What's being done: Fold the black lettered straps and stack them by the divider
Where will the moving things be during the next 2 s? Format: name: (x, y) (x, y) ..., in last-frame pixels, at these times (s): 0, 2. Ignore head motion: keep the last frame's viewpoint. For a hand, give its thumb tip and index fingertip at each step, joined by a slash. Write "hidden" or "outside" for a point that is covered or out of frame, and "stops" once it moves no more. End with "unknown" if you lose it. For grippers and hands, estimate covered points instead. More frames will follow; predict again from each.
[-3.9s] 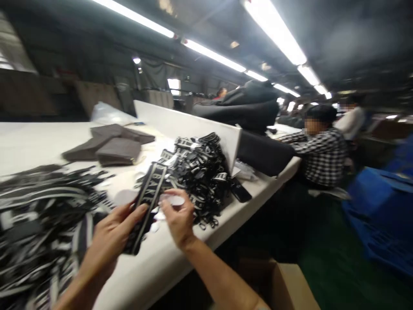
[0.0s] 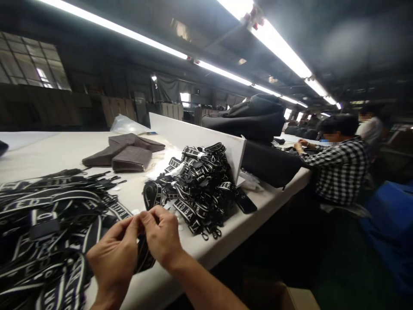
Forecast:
black lettered strap: (145, 245) (180, 182)
white paper tie strip: (137, 214) (177, 175)
right hand: (143, 211)/(141, 224) (172, 172)/(175, 161)

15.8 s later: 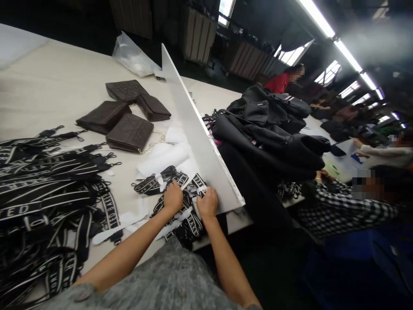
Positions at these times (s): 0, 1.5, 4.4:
loose white paper strip: (116, 230) hidden (129, 129)

